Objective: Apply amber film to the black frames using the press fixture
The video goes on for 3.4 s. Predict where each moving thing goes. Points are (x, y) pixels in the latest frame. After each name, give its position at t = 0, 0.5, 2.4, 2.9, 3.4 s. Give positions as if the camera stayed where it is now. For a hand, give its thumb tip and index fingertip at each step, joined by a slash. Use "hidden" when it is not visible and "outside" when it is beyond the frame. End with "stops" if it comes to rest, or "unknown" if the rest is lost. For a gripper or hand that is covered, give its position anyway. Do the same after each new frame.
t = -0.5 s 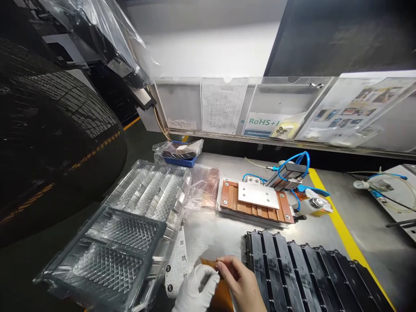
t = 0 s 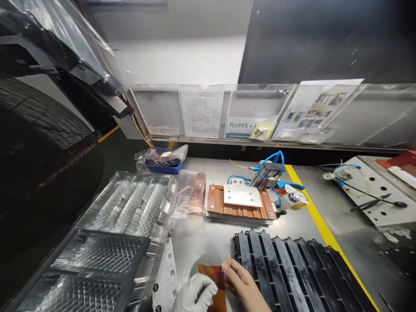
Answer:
amber film sheet: (213, 284) (259, 260) (206, 272) (224, 289) (215, 279)
left hand: (214, 285)/(212, 295) (248, 288)/(240, 286) outside/(237, 293) (259, 303)/(243, 293) unknown
right hand: (226, 260)/(223, 271) (291, 256)/(280, 261) outside/(245, 296) (264, 305)/(257, 297) (265, 295)/(256, 290)

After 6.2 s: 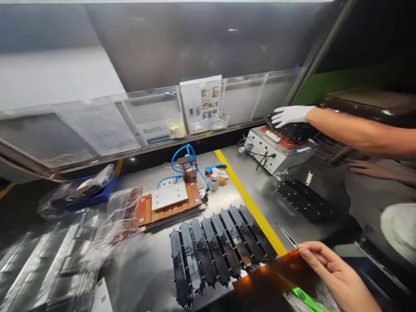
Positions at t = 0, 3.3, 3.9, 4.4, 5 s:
amber film sheet: (273, 283) (188, 279) (192, 248) (163, 224) (172, 209)
right hand: (305, 249)/(301, 250) (187, 253)/(195, 259) (200, 223)/(204, 227) (199, 197)/(204, 199) (189, 196)/(193, 205)

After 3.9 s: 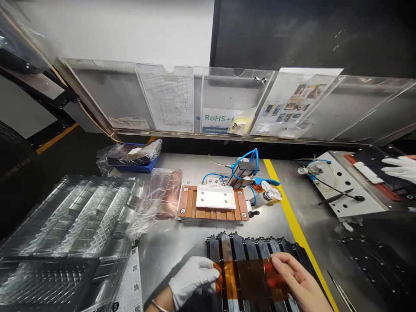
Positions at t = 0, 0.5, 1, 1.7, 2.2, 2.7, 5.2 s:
amber film sheet: (248, 279) (213, 230) (222, 214) (217, 199) (217, 200) (217, 200) hidden
left hand: (221, 273)/(221, 276) (194, 228)/(190, 237) (203, 209)/(199, 213) (205, 194)/(195, 200) (203, 195)/(195, 200) (205, 193)/(194, 199) (218, 215)/(218, 210)
right hand: (272, 259)/(268, 261) (255, 213)/(254, 214) (242, 206)/(241, 217) (232, 193)/(238, 201) (232, 191)/(238, 199) (232, 192)/(239, 199) (257, 233)/(253, 229)

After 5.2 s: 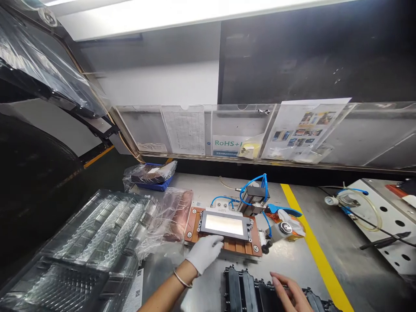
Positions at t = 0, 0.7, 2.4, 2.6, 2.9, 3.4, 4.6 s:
black plastic frame: (224, 225) (227, 224) (224, 249) (225, 247) (222, 230) (226, 224) (219, 276)
left hand: (225, 244)/(226, 238) (206, 225)/(204, 213) (206, 237)/(205, 246) (209, 243)/(203, 243) (202, 240)/(201, 226) (219, 240)/(225, 218) (186, 258)/(192, 253)
right hand: (271, 275)/(268, 268) (265, 250)/(261, 242) (260, 266)/(255, 266) (259, 266)/(254, 263) (256, 254)/(253, 248) (261, 242)/(262, 235) (266, 301)/(258, 285)

